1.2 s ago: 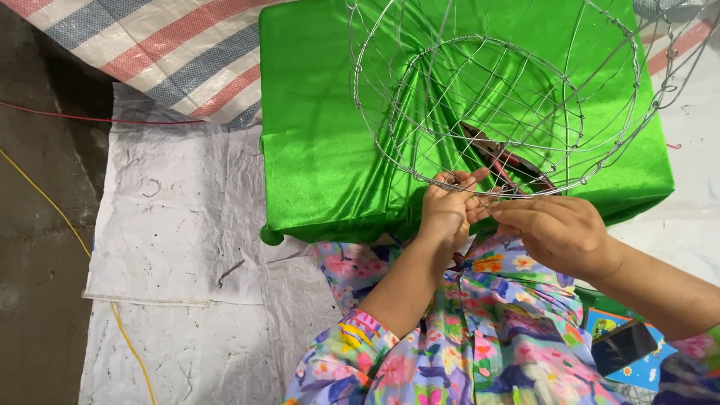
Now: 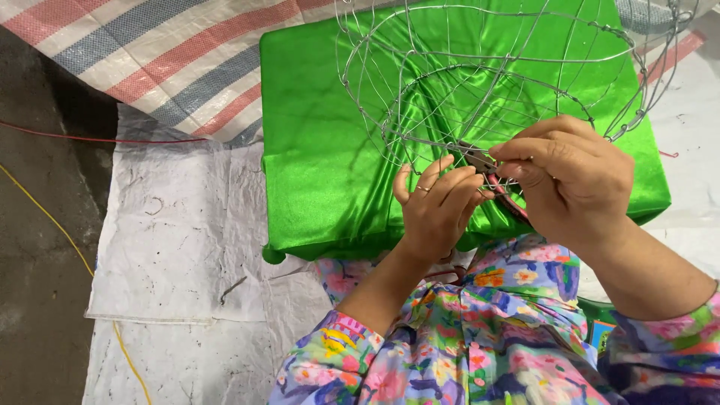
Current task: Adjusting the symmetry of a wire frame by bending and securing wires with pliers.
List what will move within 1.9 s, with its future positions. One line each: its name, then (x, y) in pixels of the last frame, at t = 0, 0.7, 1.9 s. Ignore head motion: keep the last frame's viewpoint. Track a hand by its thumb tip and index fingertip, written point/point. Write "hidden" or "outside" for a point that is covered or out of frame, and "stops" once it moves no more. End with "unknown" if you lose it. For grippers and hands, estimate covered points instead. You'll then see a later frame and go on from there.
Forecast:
left hand: (486, 187)/(478, 174) (495, 193)/(485, 190) (489, 193)/(488, 192)
right hand: (497, 157)/(499, 156) (530, 127)/(525, 123) (514, 154)/(508, 145)

